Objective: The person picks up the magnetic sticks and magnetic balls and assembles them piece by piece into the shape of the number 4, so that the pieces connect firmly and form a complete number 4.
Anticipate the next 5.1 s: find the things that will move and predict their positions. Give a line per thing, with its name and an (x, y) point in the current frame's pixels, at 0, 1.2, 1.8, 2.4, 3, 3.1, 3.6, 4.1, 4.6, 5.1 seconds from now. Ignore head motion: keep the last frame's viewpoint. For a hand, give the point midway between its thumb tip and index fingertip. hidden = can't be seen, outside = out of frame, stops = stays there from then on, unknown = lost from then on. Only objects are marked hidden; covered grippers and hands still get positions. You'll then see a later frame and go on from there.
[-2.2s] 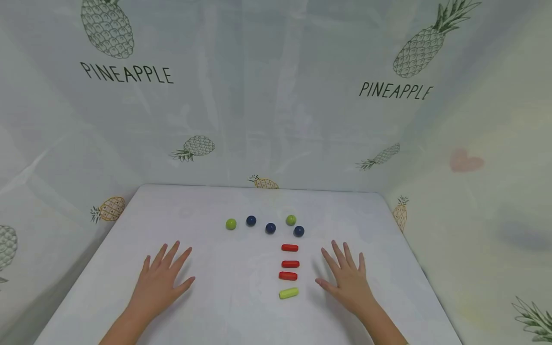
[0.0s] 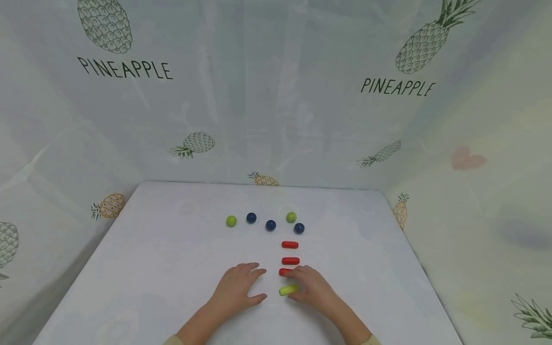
light green magnetic stick: (288, 290) (286, 289) (272, 278) (255, 264) (244, 250) (242, 248) (237, 244) (235, 239) stops
left hand: (266, 289) (265, 295) (251, 283) (236, 266) (223, 244) (223, 241) (222, 228) (226, 223) stops
right hand: (286, 293) (281, 297) (268, 284) (251, 268) (240, 254) (239, 252) (235, 244) (233, 238) stops

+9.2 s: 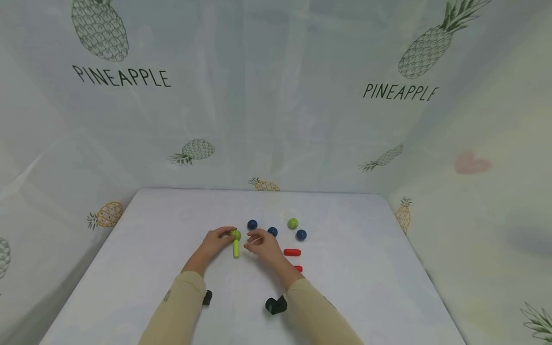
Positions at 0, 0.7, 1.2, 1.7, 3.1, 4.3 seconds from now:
right hand: (245, 243) (271, 231) (286, 225) (293, 224) (293, 225) (287, 226)

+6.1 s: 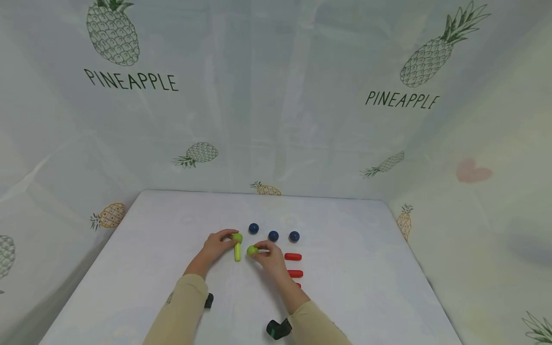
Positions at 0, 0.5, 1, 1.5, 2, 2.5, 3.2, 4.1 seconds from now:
green magnetic ball: (252, 251) (247, 256) (245, 260) (243, 262) (241, 263) stops
right hand: (252, 254) (247, 259) (244, 263) (242, 264) (240, 267) (239, 268) (239, 268) (252, 253)

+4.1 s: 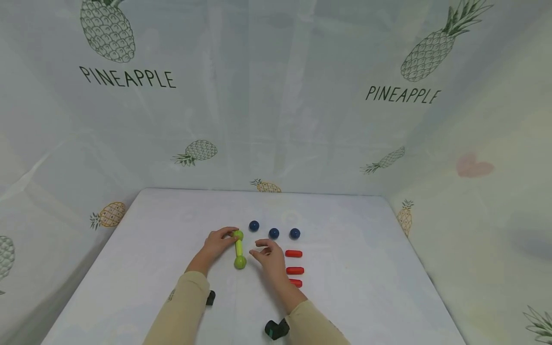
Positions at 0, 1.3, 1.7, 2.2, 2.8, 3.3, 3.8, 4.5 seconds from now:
dark blue magnetic ball: (294, 233) (294, 233) (294, 234) (294, 233) (295, 233) (291, 233) (282, 238) (263, 249)
right hand: (253, 250) (290, 236) (294, 237) (294, 236) (295, 237) (291, 236) (279, 242) (262, 251)

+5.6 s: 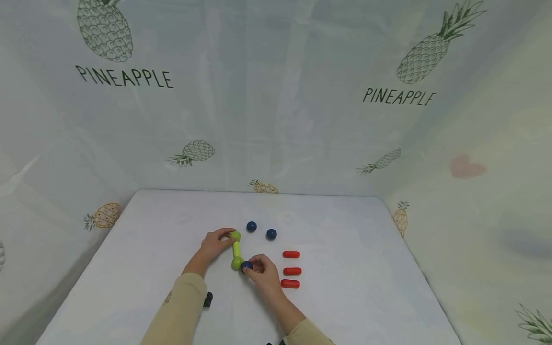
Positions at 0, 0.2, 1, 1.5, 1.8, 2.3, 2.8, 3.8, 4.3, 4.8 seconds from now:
dark blue magnetic ball: (247, 266) (246, 269) (253, 263) (258, 258) stops
right hand: (245, 269) (245, 270) (252, 265) (256, 261) (257, 256) (259, 253) (275, 251) (289, 256) stops

